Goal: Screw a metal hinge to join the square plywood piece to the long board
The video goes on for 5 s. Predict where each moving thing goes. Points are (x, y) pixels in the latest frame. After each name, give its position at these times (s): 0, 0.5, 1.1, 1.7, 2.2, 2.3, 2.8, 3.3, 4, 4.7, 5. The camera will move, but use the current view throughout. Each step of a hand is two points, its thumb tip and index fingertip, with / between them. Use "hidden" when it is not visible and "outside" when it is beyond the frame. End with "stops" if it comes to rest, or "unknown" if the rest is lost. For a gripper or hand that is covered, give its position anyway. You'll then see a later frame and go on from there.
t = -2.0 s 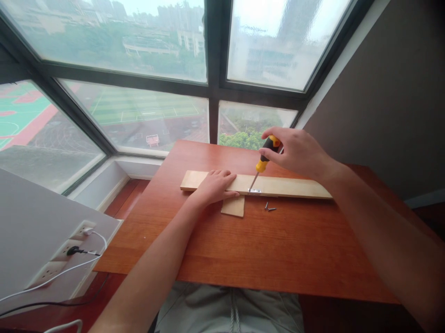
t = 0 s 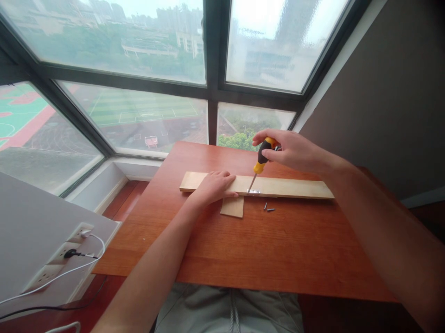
yellow and black screwdriver: (259, 166) (259, 165) (260, 165) (259, 166) (259, 166) (259, 166) (260, 167) (260, 167) (260, 167) (274, 174) (277, 183)
right hand: (262, 152)/(252, 145) (263, 153)/(252, 142) (261, 155)/(253, 141) (258, 155)/(259, 145) (253, 154)/(264, 147) (252, 154)/(264, 147) (263, 156)/(259, 144) (257, 155)/(263, 147) (256, 153)/(266, 148) (289, 177)/(281, 177) (282, 185)/(273, 184)

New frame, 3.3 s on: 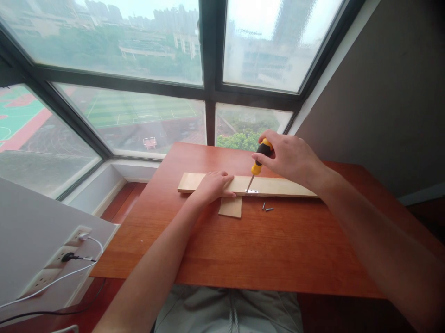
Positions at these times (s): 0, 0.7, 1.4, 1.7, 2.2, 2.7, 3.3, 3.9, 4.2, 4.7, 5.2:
yellow and black screwdriver: (257, 166) (258, 167) (272, 174) (275, 183) (279, 187) (278, 189) (277, 192) (271, 194) (271, 193) (266, 199) (262, 201)
left hand: (235, 196)/(233, 181) (235, 196)/(234, 180) (235, 193)/(233, 178) (232, 191)/(231, 174) (228, 188)/(229, 169) (234, 209)/(239, 198) (230, 210)/(224, 193) (239, 214)/(231, 195) (240, 217)/(234, 194) (235, 199)/(232, 193) (235, 198)/(232, 193)
right hand: (254, 155)/(261, 147) (253, 153)/(263, 148) (287, 177)/(279, 177) (280, 185)/(271, 184) (270, 191)/(270, 193) (270, 191)/(268, 193) (267, 193)/(264, 195) (265, 197)/(262, 199) (265, 195)/(262, 197) (260, 204)/(262, 204) (263, 205)/(261, 206)

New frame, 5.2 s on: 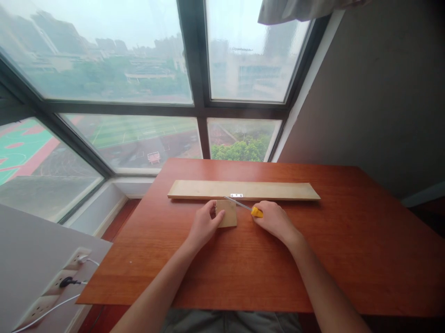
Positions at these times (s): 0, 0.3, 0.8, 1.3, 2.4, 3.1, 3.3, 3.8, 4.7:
yellow and black screwdriver: (256, 212) (259, 208) (256, 199) (257, 198) (239, 189) (235, 193) (238, 194) (261, 220) (270, 205)
square plywood piece: (226, 214) (226, 213) (227, 215) (229, 215) (239, 213) stops
small metal screw: hidden hidden (247, 199) (246, 200) hidden hidden hidden (234, 200) (234, 200)
left hand: (226, 211)/(224, 206) (225, 212)/(224, 206) (228, 211)/(226, 208) (228, 213)/(227, 210) (235, 210)/(235, 208) stops
right hand: (257, 216)/(256, 217) (261, 213)/(256, 212) (252, 201)/(252, 204) (249, 200)/(251, 202) (235, 194)/(239, 196) (233, 197)/(237, 199) (234, 198)/(239, 199) (259, 223)/(260, 223) (260, 209)/(262, 212)

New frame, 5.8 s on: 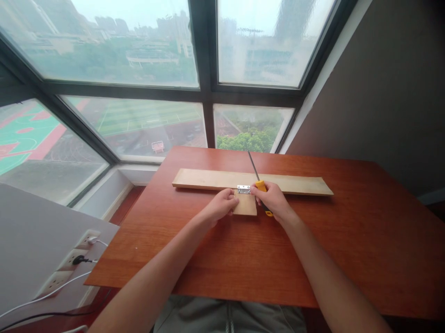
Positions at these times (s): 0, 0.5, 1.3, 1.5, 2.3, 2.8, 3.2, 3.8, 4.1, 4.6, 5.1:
yellow and black screwdriver: (261, 186) (259, 188) (263, 182) (272, 177) (267, 171) (261, 172) (251, 172) (246, 171) (249, 167) (247, 169) (247, 172)
right hand: (250, 187)/(252, 190) (250, 189)/(253, 192) (266, 191)/(259, 177) (284, 185)/(274, 174) (272, 157)/(276, 150) (264, 162)/(267, 156) (251, 160)/(253, 159) (250, 162)/(246, 154) (248, 149)/(253, 145) (247, 153)/(249, 150) (248, 155)/(251, 150)

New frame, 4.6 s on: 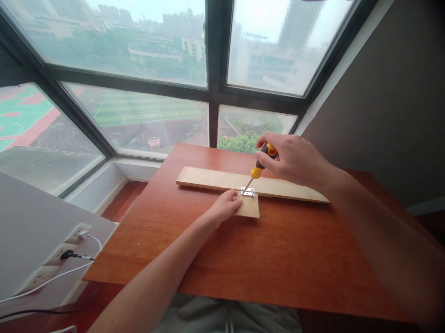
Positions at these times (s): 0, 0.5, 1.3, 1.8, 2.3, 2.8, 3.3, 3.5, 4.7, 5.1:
right hand: (258, 155)/(259, 152) (258, 157)/(261, 153) (254, 163)/(258, 153) (253, 161)/(261, 156) (252, 157)/(257, 150) (251, 159)/(260, 153) (253, 158)/(259, 152) (256, 168)/(249, 155) (254, 157)/(261, 151) (252, 162)/(256, 156)

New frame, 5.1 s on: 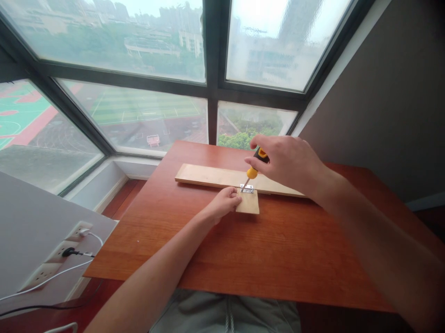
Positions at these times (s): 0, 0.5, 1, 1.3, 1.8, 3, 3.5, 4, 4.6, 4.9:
yellow and black screwdriver: (252, 172) (253, 172) (274, 168) (273, 170) (273, 170) (273, 170) (271, 172) stops
right hand: (251, 158)/(254, 152) (259, 161)/(254, 152) (280, 155)/(282, 152) (278, 157)/(281, 155) (278, 156)/(281, 154) (281, 156)/(282, 154) (275, 158)/(283, 156) (271, 163)/(269, 153) (271, 157)/(270, 149) (273, 162)/(268, 152)

